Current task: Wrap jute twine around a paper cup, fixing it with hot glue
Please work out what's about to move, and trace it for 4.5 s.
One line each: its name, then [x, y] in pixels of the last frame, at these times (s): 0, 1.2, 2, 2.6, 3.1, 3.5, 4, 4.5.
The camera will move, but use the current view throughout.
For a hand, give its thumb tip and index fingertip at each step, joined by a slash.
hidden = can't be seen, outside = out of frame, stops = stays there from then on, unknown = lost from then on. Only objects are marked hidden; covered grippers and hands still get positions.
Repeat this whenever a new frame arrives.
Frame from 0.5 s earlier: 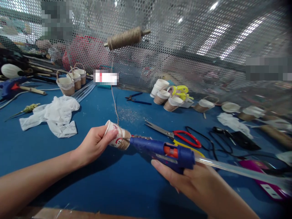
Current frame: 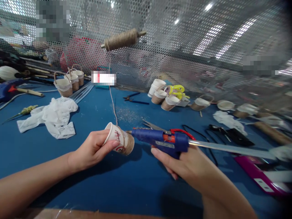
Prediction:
paper cup partly wrapped in twine: [120, 139] [130, 151] [122, 148] [125, 155] [126, 156] [126, 156] [115, 133] [118, 134]
blue hot glue gun: [161, 141] [159, 118] stops
jute twine strand: [114, 106] [114, 106] [142, 101] [128, 106] [123, 109] [119, 110] [102, 102] [108, 104]
left hand: [116, 141]/[116, 150] [128, 174]/[131, 165] [122, 142]/[123, 152] [124, 154]/[121, 165] [123, 157]/[123, 169] [121, 156]/[122, 169] [114, 125]/[121, 128] [119, 134]/[123, 133]
right hand: [152, 151]/[162, 161] [129, 112]/[122, 138] [152, 116]/[151, 117] [138, 122]/[137, 124] [131, 126]/[132, 130] [127, 130]/[127, 134] [132, 128]/[131, 128] [126, 139]/[131, 129]

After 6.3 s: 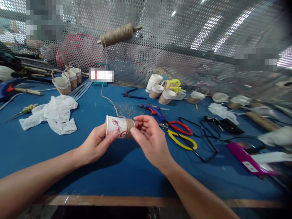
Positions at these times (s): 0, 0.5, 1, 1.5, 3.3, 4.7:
paper cup partly wrapped in twine: [120, 128] [124, 129] [116, 133] [115, 132] stops
blue hot glue gun: [155, 111] [155, 111] [155, 111] [152, 109] [151, 135] [150, 136]
jute twine strand: [105, 97] [111, 100] [104, 100] [105, 98] [107, 100] [107, 100]
left hand: [117, 133]/[125, 131] [121, 139]/[126, 137] [119, 126]/[121, 131] [118, 124]/[119, 132] [115, 122]/[117, 132] [115, 122]/[117, 132]
right hand: [132, 126]/[135, 120] [136, 119]/[129, 122] [135, 117]/[134, 118] [152, 105]/[154, 105] [142, 144]/[150, 152] [145, 146]/[144, 146]

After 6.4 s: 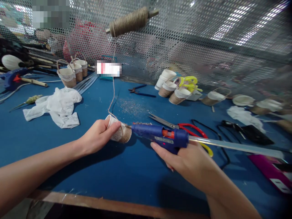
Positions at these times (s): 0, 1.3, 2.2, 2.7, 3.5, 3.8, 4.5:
blue hot glue gun: [162, 136] [163, 135] [163, 134] [164, 134] [161, 141] [166, 137] [168, 122]
left hand: [120, 123]/[117, 137] [119, 125]/[116, 139] [120, 125]/[114, 139] [119, 124]/[117, 137] [120, 120]/[124, 131] [121, 122]/[124, 132] [121, 126]/[121, 137]
right hand: [153, 144]/[155, 152] [153, 141]/[175, 165] [153, 141]/[175, 167] [153, 142]/[177, 168] [150, 151]/[162, 162] [153, 145]/[174, 167] [156, 132]/[159, 140]

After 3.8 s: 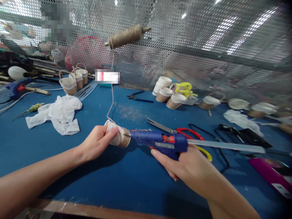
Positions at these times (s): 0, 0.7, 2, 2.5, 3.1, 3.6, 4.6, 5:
paper cup partly wrapped in twine: [118, 135] [120, 135] [123, 140] [123, 145] [122, 142] [125, 148] stops
blue hot glue gun: [161, 142] [161, 128] [164, 114] stops
jute twine strand: [113, 100] [113, 99] [116, 97] [115, 103] [125, 98] [124, 102] [119, 103] [119, 103]
left hand: [120, 128]/[123, 138] [120, 132]/[120, 143] [126, 151]/[121, 152] [127, 156]/[121, 155] [127, 142]/[126, 142] [127, 151]/[126, 155] [123, 152]/[119, 162] [124, 152]/[120, 161]
right hand: [151, 151]/[172, 172] [153, 137]/[157, 145] [120, 118]/[116, 134] [118, 137]/[121, 133] [137, 125]/[139, 121] [133, 125]/[137, 129] [129, 129]/[132, 133] [128, 129]/[131, 132]

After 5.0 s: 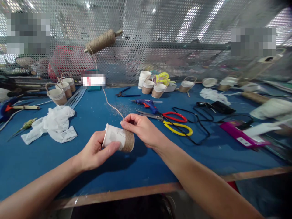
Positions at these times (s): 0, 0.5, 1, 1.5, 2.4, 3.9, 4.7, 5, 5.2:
paper cup partly wrapped in twine: [119, 139] [114, 131] [113, 128] [114, 128] [111, 129] stops
blue hot glue gun: [149, 105] [149, 105] [149, 105] [149, 105] [149, 105] [148, 96] [143, 129] stops
jute twine strand: [108, 103] [100, 100] [98, 103] [102, 104] [99, 103] stops
left hand: [119, 143]/[118, 151] [116, 127]/[118, 129] [115, 126]/[120, 124] [115, 131]/[120, 131] [112, 122]/[115, 126] [112, 124]/[112, 134] stops
right hand: [119, 123]/[124, 126] [127, 112]/[127, 116] [120, 130]/[122, 118] [122, 129]/[123, 118] [122, 127]/[121, 123] [146, 104]/[145, 104] [138, 137]/[149, 147] stops

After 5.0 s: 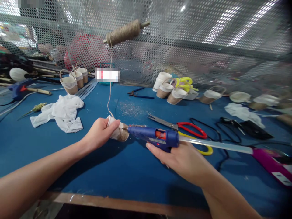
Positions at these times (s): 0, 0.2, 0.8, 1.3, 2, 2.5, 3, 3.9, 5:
right hand: [148, 144]/[160, 158] [148, 145]/[161, 159] [149, 144]/[161, 159] [153, 143]/[151, 154] [152, 146]/[149, 151] [152, 144]/[149, 151] [152, 146]/[150, 152] [153, 145]/[150, 153] [152, 149]/[148, 151]

